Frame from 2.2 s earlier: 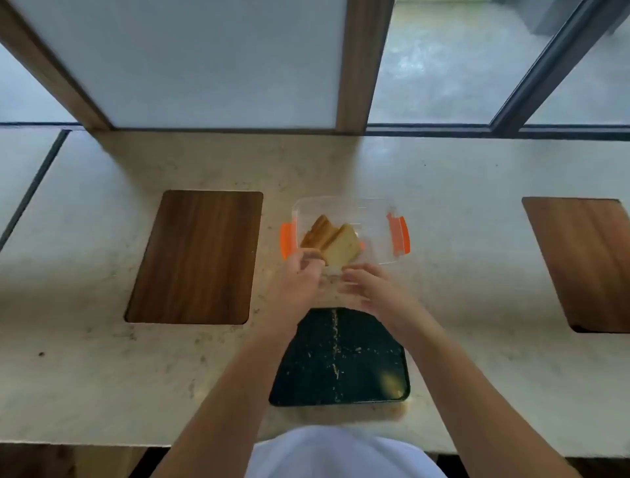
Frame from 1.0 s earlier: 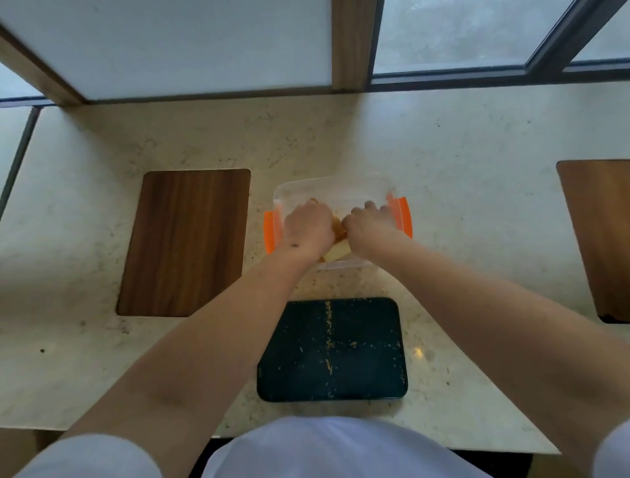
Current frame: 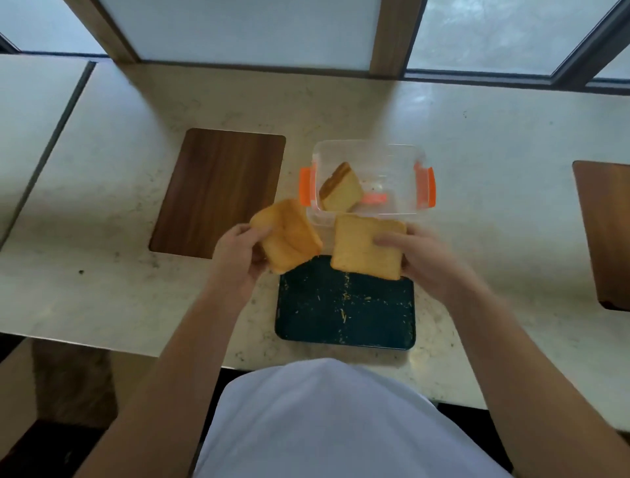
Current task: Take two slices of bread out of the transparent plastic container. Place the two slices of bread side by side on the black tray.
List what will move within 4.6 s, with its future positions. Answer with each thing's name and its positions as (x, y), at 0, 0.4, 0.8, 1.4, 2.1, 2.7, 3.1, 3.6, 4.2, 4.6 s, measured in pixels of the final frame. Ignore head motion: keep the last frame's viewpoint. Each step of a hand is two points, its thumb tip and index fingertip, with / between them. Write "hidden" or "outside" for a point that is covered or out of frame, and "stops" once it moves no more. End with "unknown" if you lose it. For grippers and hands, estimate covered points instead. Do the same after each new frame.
browned bread heel slice: (286, 236) (247, 285) (243, 281) (248, 281) (286, 284) (312, 313) (306, 316) (308, 317) (308, 318) (310, 325)
pale bread slice: (368, 246) (323, 285) (312, 273) (304, 276) stops
left hand: (266, 227)/(268, 226) (227, 282)/(226, 276) (224, 278)/(223, 274) (230, 278)/(227, 273) (270, 291)/(261, 272) (294, 324)/(292, 309) (288, 318)/(283, 303) (288, 311)/(287, 294) (290, 297)/(294, 295) (316, 274)/(318, 270)
right hand: (371, 240)/(370, 230) (330, 280)/(338, 274) (322, 279)/(344, 265) (316, 302)/(335, 274) (317, 300)/(318, 306) (330, 322)/(329, 311) (324, 321)/(324, 317) (328, 314)/(334, 296) (323, 300)/(320, 296) (321, 270)/(320, 263)

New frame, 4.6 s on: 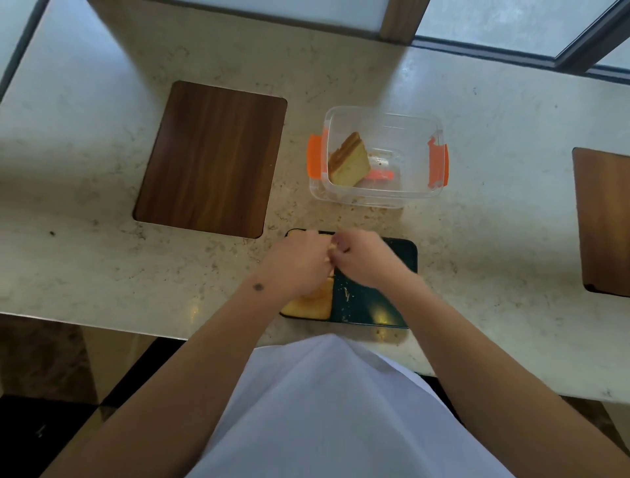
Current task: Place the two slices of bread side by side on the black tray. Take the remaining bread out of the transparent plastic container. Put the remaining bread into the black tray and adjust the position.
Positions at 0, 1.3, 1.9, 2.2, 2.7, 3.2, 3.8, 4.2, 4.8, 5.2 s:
pale bread slice: (351, 164) (405, 129) (397, 257) (380, 286) (367, 280) (389, 282) (387, 266) (388, 261) (389, 260) (394, 258)
pale bread slice: (342, 150) hidden (387, 256) (370, 285) (352, 275) (330, 270) (327, 266) (333, 271) (328, 272) (383, 275)
left hand: (327, 252)/(327, 248) (393, 135)/(399, 121) (403, 247)/(379, 235) (378, 266)/(360, 262) (360, 266)/(356, 269) (336, 264)/(330, 263) (334, 258)/(329, 261) (341, 263)/(332, 267) (334, 260)/(326, 264) (385, 296)/(371, 243)
right hand: (332, 247)/(329, 240) (419, 118)/(402, 126) (367, 266)/(401, 220) (366, 281)/(369, 268) (358, 271)/(365, 266) (391, 278)/(395, 281) (393, 286)/(396, 292) (400, 274)/(393, 285) (390, 271)/(388, 278) (403, 257)/(386, 271)

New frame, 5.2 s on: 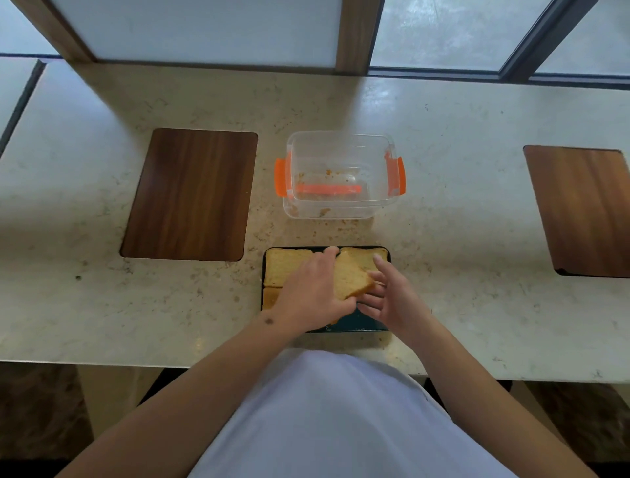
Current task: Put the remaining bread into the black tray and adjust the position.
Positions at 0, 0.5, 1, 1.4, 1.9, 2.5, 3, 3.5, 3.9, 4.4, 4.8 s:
pale bread slice: (285, 266) (285, 266) (285, 266) (285, 266) (285, 266) (285, 266) (285, 266) (295, 263) (289, 267) (297, 266) (300, 267)
pale bread slice: (349, 277) (367, 287) (371, 306) (366, 307) (370, 306) (377, 306) (366, 308) stops
left hand: (355, 297)/(337, 250) (336, 289)/(333, 287) (346, 297)/(344, 304) (357, 322)/(344, 314) (362, 329)/(348, 313) (367, 313)/(342, 295) (266, 285)/(270, 285) (286, 261)/(282, 264) (274, 261)/(272, 270) (284, 262)/(281, 265) (276, 275)/(273, 268)
right hand: (368, 258)/(357, 275) (383, 288)/(378, 288) (389, 306)/(389, 300) (380, 314)/(387, 302) (383, 315)/(390, 305) (388, 312)/(395, 304) (344, 288)/(345, 283) (321, 263)/(332, 259) (310, 267)/(317, 263) (315, 267)/(318, 267) (321, 270)/(330, 263)

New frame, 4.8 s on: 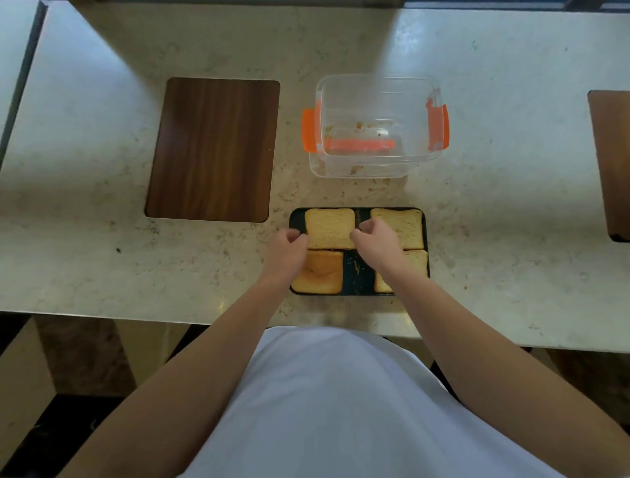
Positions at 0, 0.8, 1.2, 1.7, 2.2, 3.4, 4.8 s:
browned bread heel slice: (318, 272) (319, 272) (335, 272) (323, 270) stops
left hand: (305, 237)/(300, 230) (298, 271)/(302, 275) (313, 267)/(319, 264) (320, 235)/(309, 227) (310, 237)/(299, 229) (324, 242)/(322, 226) (371, 266)/(374, 264)
right hand: (353, 232)/(361, 225) (337, 274)/(342, 261) (355, 268)/(359, 271) (350, 244)/(352, 247) (340, 241)/(345, 244) (356, 243)/(357, 243) (422, 267)/(427, 264)

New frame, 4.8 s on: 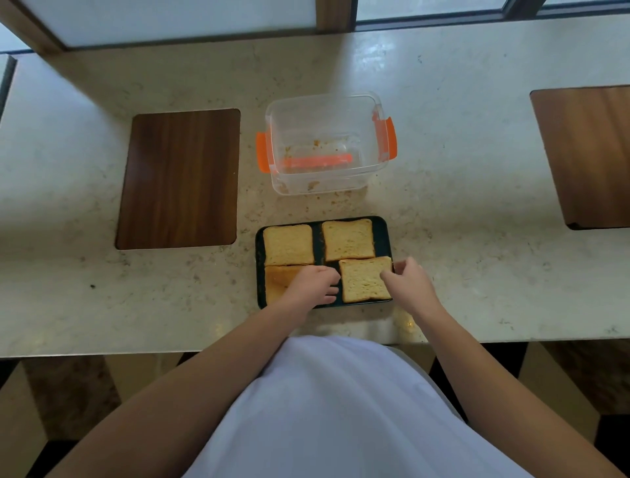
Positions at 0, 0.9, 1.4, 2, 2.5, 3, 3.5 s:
pale bread slice: (366, 279) (360, 280) stops
left hand: (335, 277)/(339, 274) (342, 274)/(342, 270) (327, 264)/(321, 249) (339, 252)/(333, 240) (337, 255)/(333, 245) (299, 263)/(297, 248) (293, 326)/(290, 287)
right hand: (385, 273)/(391, 269) (374, 270)/(384, 260) (376, 258)/(383, 249) (372, 253)/(374, 247) (373, 250)/(376, 246) (343, 242)/(333, 223) (334, 322)/(344, 302)

